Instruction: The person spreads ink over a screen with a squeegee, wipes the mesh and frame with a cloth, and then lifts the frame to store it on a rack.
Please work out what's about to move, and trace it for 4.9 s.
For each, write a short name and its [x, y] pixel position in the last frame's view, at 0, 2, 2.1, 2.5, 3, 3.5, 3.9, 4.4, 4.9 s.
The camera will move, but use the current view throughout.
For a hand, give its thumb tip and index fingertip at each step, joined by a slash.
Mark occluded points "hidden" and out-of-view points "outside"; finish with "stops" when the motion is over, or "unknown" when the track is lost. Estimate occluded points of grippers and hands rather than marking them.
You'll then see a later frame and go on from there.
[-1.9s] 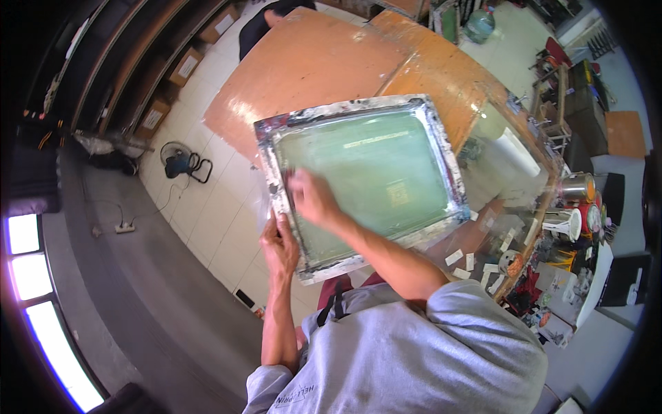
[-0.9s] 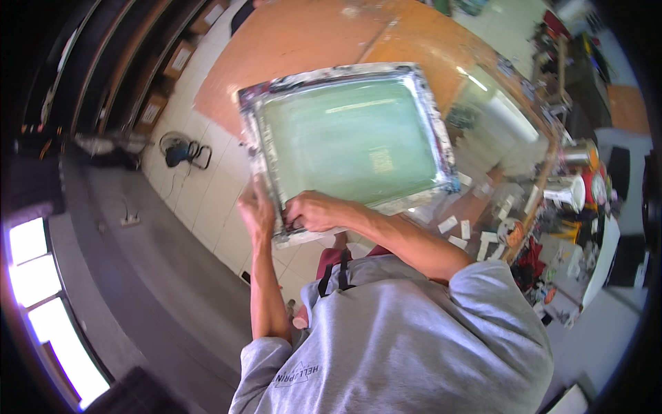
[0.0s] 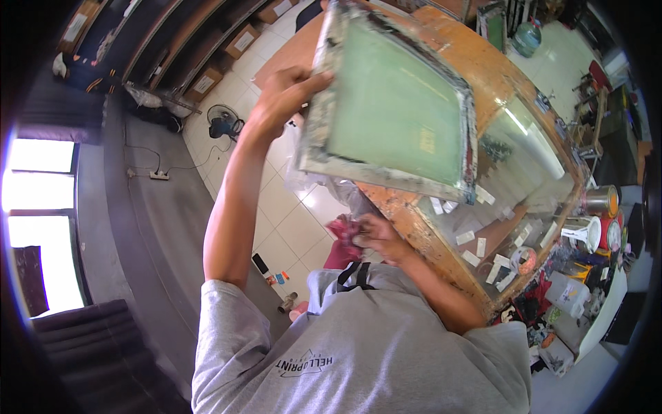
green mesh screen frame: [395, 109] [371, 49] [367, 42] outside outside outside outside outside outside
left hand: [331, 76]/[321, 89] [224, 67]/[241, 68] [229, 63]/[242, 62] [210, 109]/[210, 116] [253, 56]/[252, 62] [266, 33]/[266, 38] outside outside outside
right hand: [356, 240]/[353, 228] [371, 76]/[406, 54] [367, 64]/[399, 35] outside unknown

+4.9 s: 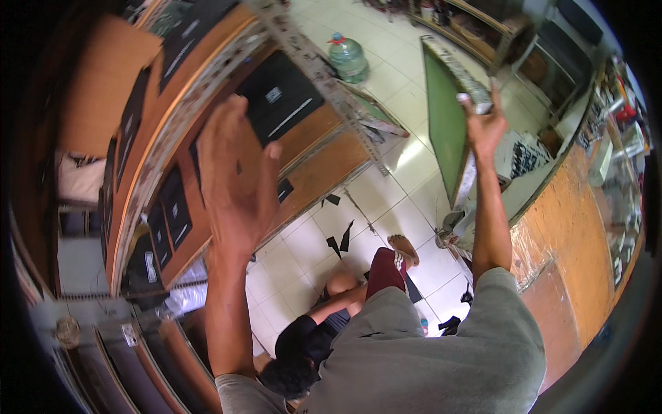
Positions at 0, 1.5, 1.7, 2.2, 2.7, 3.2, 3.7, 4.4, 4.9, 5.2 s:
green mesh screen frame: [451, 119] [359, 96] [362, 100] [355, 101] hidden hidden hidden hidden hidden hidden
left hand: [268, 146]/[241, 106] [319, 128]/[322, 102] [320, 135]/[325, 109] [314, 132]/[322, 106] [317, 174]/[312, 146] [276, 337]/[254, 333] [282, 408]/[273, 411] outside outside outside
right hand: [461, 96]/[492, 80] [365, 105]/[371, 88] [380, 123]/[388, 108] [384, 120]/[400, 115] [391, 152]/[408, 151] [390, 175]/[409, 171] [314, 224]/[313, 207] outside outside outside

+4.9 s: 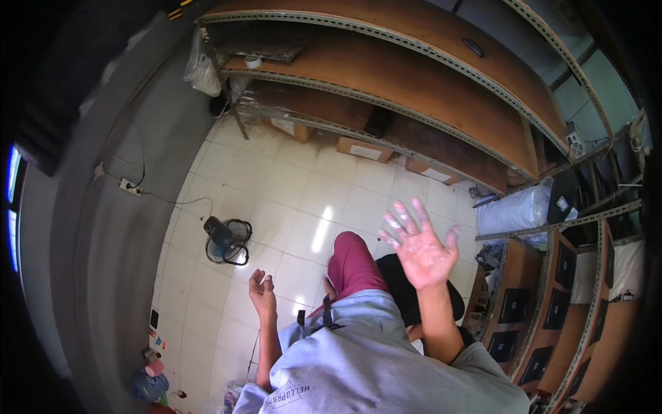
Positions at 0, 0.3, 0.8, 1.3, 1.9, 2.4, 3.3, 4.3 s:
ink-stained wooden board: [269, 47] [269, 47] [269, 47] [279, 65] [290, 75] [326, 77] [384, 359] outside
teal screen frame with logo: [271, 58] [271, 58] [271, 58] [280, 74] [289, 84] hidden hidden hidden
left hand: [266, 279]/[257, 271] [254, 247]/[247, 243] [250, 102]/[245, 107] [249, 63]/[249, 64] [256, 68]/[258, 71] [275, 107]/[278, 106] [352, 218]/[363, 222] outside
right hand: [463, 227]/[416, 201] [382, 148]/[358, 152] [310, 60]/[310, 70] [322, 65]/[329, 72] [331, 88]/[340, 89] [349, 136]/[350, 156] [284, 367]/[269, 365] outside

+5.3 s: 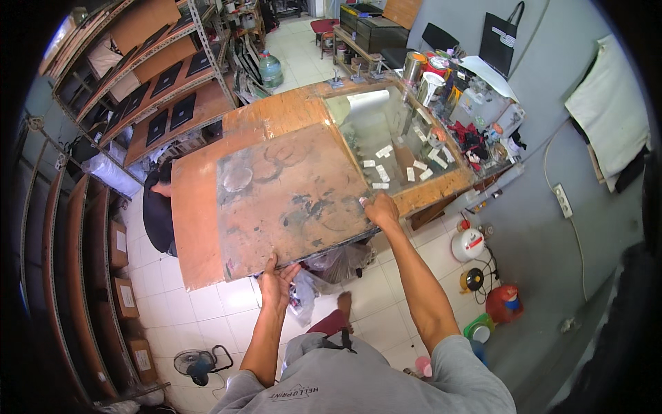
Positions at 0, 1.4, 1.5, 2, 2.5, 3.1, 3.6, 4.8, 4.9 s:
ink-stained wooden board: [292, 199] [532, 190] [525, 227] [459, 278] [437, 223] [426, 202] [418, 219] hidden hidden
teal screen frame with logo: hidden [320, 187] [317, 185] [291, 179] [272, 174] [252, 188] [278, 182] [295, 190] [295, 194]
left hand: [273, 255]/[280, 253] [297, 241]/[301, 239] [295, 239]/[299, 238] [265, 235]/[269, 236] [249, 239]/[248, 239] [246, 249]/[246, 249] [266, 254]/[268, 253] [303, 264]/[303, 262] [304, 265]/[303, 264]
right hand: [362, 199]/[376, 197] [628, 226]/[629, 229] [613, 274]/[617, 267] [477, 293]/[480, 292] [442, 256]/[444, 254] [428, 226]/[430, 226] [423, 242]/[424, 245] [417, 226]/[418, 226] [417, 230]/[418, 230]

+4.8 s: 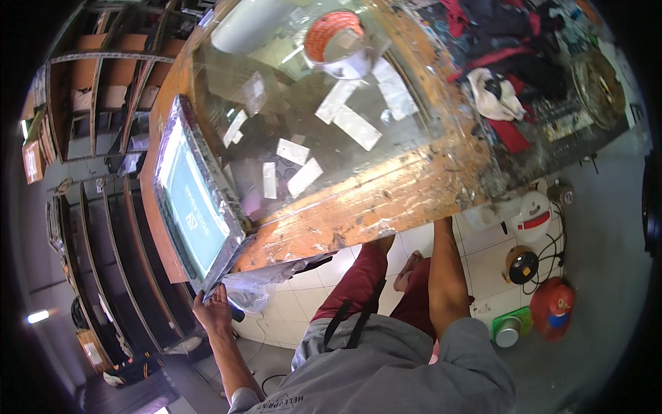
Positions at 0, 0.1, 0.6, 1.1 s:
right hand: [439, 182]/[442, 180] [438, 188]/[441, 186] [440, 218]/[444, 214] [438, 212]/[443, 206]

